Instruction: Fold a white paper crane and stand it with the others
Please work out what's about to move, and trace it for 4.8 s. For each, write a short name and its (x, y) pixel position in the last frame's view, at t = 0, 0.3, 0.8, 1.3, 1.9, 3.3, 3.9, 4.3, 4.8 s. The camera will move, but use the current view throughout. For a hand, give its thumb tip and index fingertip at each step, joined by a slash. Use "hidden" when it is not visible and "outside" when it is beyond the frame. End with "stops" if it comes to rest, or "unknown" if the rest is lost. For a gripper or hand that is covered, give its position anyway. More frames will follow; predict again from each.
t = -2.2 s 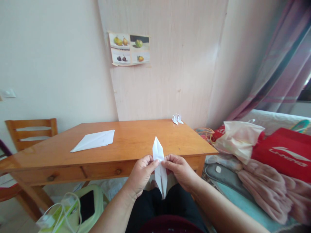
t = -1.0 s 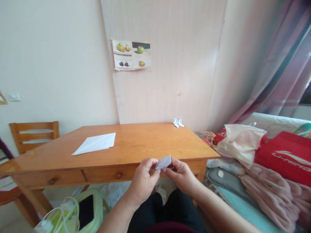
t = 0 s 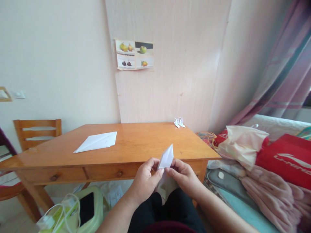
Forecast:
partly folded white paper crane: (165, 162) (162, 170) (161, 173) (161, 172) (161, 171) stops
left hand: (164, 169)/(164, 168) (164, 168)/(164, 168) (162, 170)/(160, 171) (163, 170)/(161, 170) (163, 169)/(160, 168) (160, 168)/(155, 170) (162, 168)/(158, 166) (161, 168)/(157, 169) (161, 170)/(156, 172)

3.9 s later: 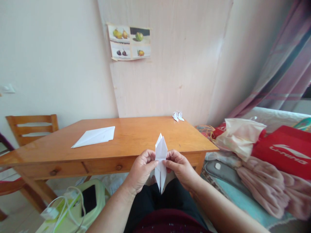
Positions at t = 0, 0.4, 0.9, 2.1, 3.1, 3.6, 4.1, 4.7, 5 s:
left hand: (161, 161)/(157, 159) (160, 161)/(155, 162) (159, 163)/(155, 164) (156, 159)/(154, 160) (161, 158)/(158, 163) (162, 160)/(164, 162) (161, 160)/(161, 161) (161, 160)/(161, 161) (159, 157)/(159, 160)
right hand: (164, 161)/(166, 161) (164, 161)/(165, 162) (167, 164)/(164, 165) (164, 160)/(168, 164) (165, 158)/(167, 167) (165, 159)/(166, 168) (157, 176)/(158, 176) (158, 174)/(158, 176) (161, 175)/(158, 180)

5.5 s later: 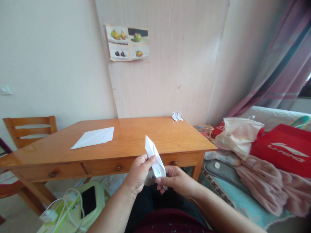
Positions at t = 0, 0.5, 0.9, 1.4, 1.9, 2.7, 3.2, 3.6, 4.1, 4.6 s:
partly folded white paper crane: (155, 159) (158, 163) (160, 166) (161, 163) (161, 154) (160, 150) (159, 149) (157, 143) stops
left hand: (158, 156)/(159, 159) (160, 159)/(160, 161) (163, 162)/(165, 162) (162, 162)/(164, 162) (161, 155)/(161, 157) (155, 148)/(158, 149) (154, 150)/(156, 151) (153, 149)/(155, 150) stops
right hand: (158, 179)/(156, 180) (163, 165)/(166, 174) (164, 161)/(167, 168) (166, 158)/(167, 165) (163, 155)/(165, 156) (164, 150)/(160, 150) (163, 151)/(160, 151) (161, 147)/(162, 150) stops

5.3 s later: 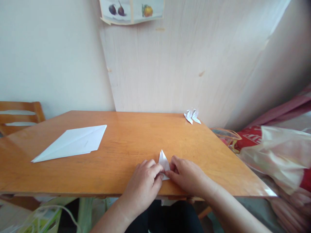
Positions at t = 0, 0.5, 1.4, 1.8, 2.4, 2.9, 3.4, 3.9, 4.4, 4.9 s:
partly folded white paper crane: (164, 165) (165, 167) (181, 223) outside outside outside outside outside outside outside
left hand: (160, 176)/(164, 178) (160, 175)/(165, 178) (178, 232)/(179, 228) outside outside outside outside outside outside outside
right hand: (167, 170)/(172, 171) (175, 176)/(170, 171) outside/(183, 209) outside outside outside outside outside outside outside

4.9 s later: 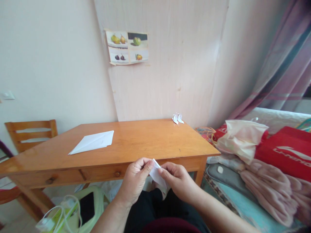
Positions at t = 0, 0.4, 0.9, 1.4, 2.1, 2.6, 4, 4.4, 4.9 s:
partly folded white paper crane: (157, 174) (157, 174) (158, 178) (154, 177) (156, 175) (154, 173) (151, 161) (143, 156) (143, 158)
left hand: (154, 162)/(156, 168) (154, 161)/(154, 169) (156, 163)/(156, 171) (153, 163)/(152, 171) (154, 160)/(153, 169) (152, 160)/(151, 168) (147, 169)/(146, 169) (143, 167)/(142, 168) (144, 169)/(143, 171)
right hand: (159, 170)/(158, 177) (159, 170)/(159, 179) (157, 168)/(160, 178) (157, 177)/(163, 184) (152, 175)/(151, 180) (150, 181)/(153, 187) (151, 160)/(146, 169) (146, 164)/(141, 173) (146, 166)/(147, 175)

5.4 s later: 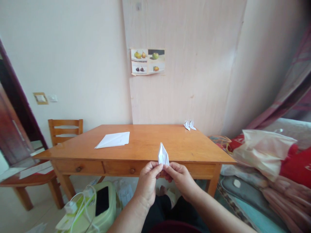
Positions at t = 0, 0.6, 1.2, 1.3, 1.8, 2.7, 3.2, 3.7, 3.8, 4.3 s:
partly folded white paper crane: (163, 156) (163, 160) (161, 167) (161, 169) (160, 164) (163, 166) (166, 160) (168, 157) stops
left hand: (164, 165)/(163, 169) (163, 164)/(162, 169) (158, 157)/(157, 160) (155, 154)/(154, 156) (168, 167)/(165, 171) (148, 149)/(151, 151) (168, 165)/(166, 173) (170, 167)/(171, 175) (170, 167)/(170, 176) (168, 166)/(168, 169)
right hand: (165, 165)/(164, 174) (164, 170)/(162, 177) (162, 177)/(163, 186) (162, 179)/(163, 188) (163, 178)/(164, 187) (165, 176)/(165, 186) (169, 170)/(168, 180) (173, 167)/(173, 177) (173, 167)/(174, 177) (172, 168)/(171, 176)

